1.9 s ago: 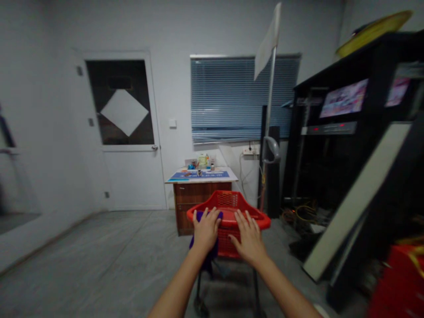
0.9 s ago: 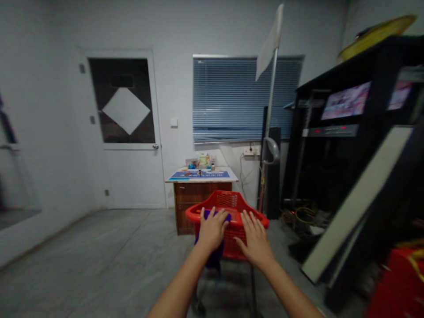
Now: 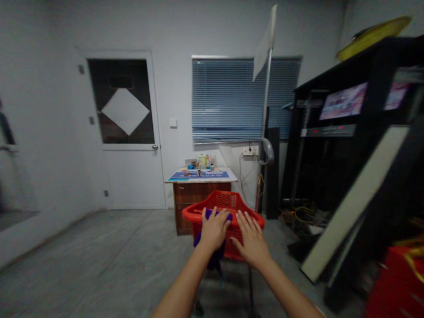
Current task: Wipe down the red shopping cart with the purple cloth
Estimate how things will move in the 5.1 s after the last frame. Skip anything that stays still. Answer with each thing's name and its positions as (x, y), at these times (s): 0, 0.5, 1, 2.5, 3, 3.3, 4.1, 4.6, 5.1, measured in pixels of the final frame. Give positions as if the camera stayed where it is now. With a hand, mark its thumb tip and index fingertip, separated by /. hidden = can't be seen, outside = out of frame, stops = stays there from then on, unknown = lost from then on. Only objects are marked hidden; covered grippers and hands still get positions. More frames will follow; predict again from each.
left hand: (229, 221)/(232, 212) (225, 220)/(228, 212) (225, 220)/(228, 212) (222, 221)/(225, 213) (219, 221)/(222, 212) (213, 218)/(216, 210) stops
right hand: (232, 237)/(237, 214) (234, 235)/(235, 215) (234, 234)/(235, 214) (228, 236)/(235, 215) (223, 234)/(229, 214) stops

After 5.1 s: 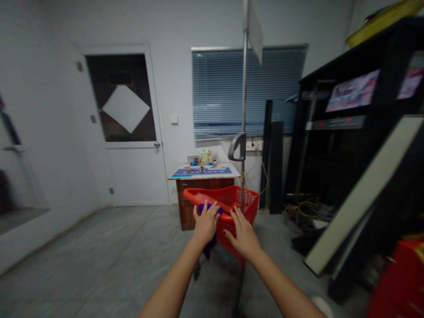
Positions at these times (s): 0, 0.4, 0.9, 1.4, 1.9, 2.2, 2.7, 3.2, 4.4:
purple cloth: (207, 228) (207, 227) (209, 229) (211, 235) (210, 234) (209, 234) (207, 232) (194, 231) (191, 230)
left hand: (218, 215)/(222, 206) (216, 213)/(220, 206) (216, 215)/(220, 207) (218, 217)/(223, 209) (218, 217)/(223, 209) (217, 217)/(221, 210) (215, 217)/(220, 210) (203, 215)/(205, 208) (202, 220)/(205, 211)
right hand: (225, 229)/(230, 209) (225, 229)/(230, 209) (225, 230)/(233, 208) (221, 230)/(226, 209) (224, 230)/(228, 210) (228, 231)/(234, 211) (230, 220)/(235, 207) (216, 226)/(221, 211) (212, 228)/(216, 213)

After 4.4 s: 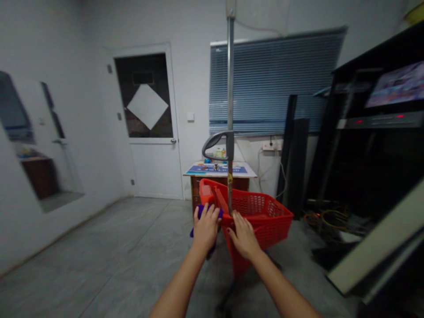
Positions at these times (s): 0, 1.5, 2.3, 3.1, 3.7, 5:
red shopping cart: (246, 219) (249, 225) (248, 227) stops
purple cloth: (207, 227) (198, 224) (196, 224) (198, 220) (198, 212) (197, 202)
left hand: (218, 219)/(221, 210) (209, 218)/(213, 211) (206, 219)/(208, 209) (202, 218)/(209, 208) (210, 210)/(219, 200) (208, 203)/(218, 194)
right hand: (228, 228)/(232, 213) (220, 233)/(225, 215) (217, 232)/(222, 214) (214, 235)/(220, 214) (213, 241)/(217, 217) (211, 238)/(206, 215)

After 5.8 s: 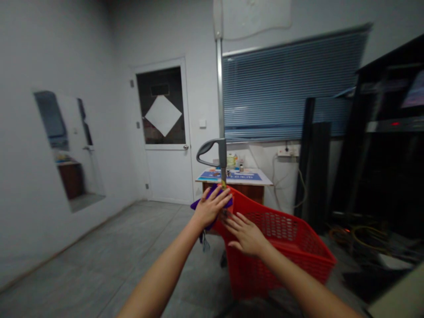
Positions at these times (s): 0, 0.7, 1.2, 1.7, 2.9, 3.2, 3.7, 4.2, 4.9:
red shopping cart: (266, 242) (266, 244) (267, 245) (266, 245) (266, 244) (266, 244) (264, 243) (260, 247) (260, 248)
purple cloth: (212, 205) (212, 204) (208, 212) (208, 216) (213, 236) (218, 239) (219, 242) (215, 242) (214, 244)
left hand: (220, 204)/(232, 196) (222, 205)/(232, 196) (221, 213)/(232, 206) (222, 219)/(228, 210) (233, 232)/(233, 220) (237, 235)/(236, 222) (238, 237)/(238, 225) (232, 239)/(233, 228) (234, 241)/(234, 229)
right hand: (228, 245)/(222, 223) (226, 250)/(221, 226) (228, 256)/(222, 229) (232, 261)/(226, 232) (247, 265)/(245, 236) (251, 264)/(248, 237) (248, 269)/(247, 240) (242, 271)/(243, 240) (244, 273)/(245, 244)

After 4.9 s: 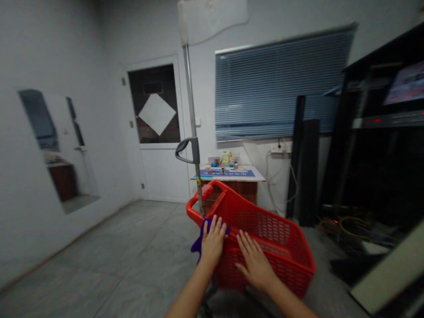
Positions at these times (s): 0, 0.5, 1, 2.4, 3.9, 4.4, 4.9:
purple cloth: (208, 238) (210, 239) (206, 238) (203, 234) (208, 234) (205, 239) (203, 245)
left hand: (226, 234)/(227, 223) (228, 237)/(231, 226) (223, 234)/(225, 225) (218, 233)/(220, 223) (222, 232)/(224, 221) (212, 238)/(218, 222) (211, 239)/(205, 227)
right hand: (236, 263)/(237, 236) (236, 266)/(238, 238) (226, 264)/(233, 238) (224, 259)/(230, 236) (226, 259)/(233, 232) (224, 259)/(230, 233) (223, 261)/(226, 235)

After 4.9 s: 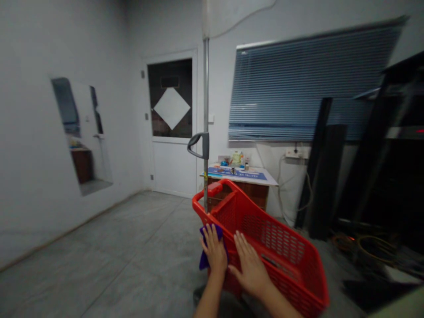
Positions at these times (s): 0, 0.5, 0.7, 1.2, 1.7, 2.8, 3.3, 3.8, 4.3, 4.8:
red shopping cart: (258, 251) (259, 250) (259, 248) (259, 249) (261, 247) (256, 247) (253, 244) stops
purple cloth: (210, 244) (212, 248) (212, 246) (213, 249) (219, 256) (220, 254) (223, 255) (222, 251) (225, 246) (222, 237)
left hand: (218, 238)/(213, 225) (223, 244)/(219, 230) (221, 242)/(216, 229) (222, 244)/(217, 231) (230, 250)/(226, 237) (229, 252)/(228, 238) (230, 257)/(236, 244) (229, 253)/(236, 241) (231, 246)/(237, 233) (228, 241)/(239, 229)
right hand: (230, 264)/(235, 237) (243, 277)/(230, 247) (244, 278)/(229, 250) (244, 268)/(232, 250) (248, 269)/(235, 251) (249, 279)/(238, 255) (246, 283)/(240, 261) (247, 276)/(241, 254) (254, 273)/(245, 250) (256, 273)/(247, 248)

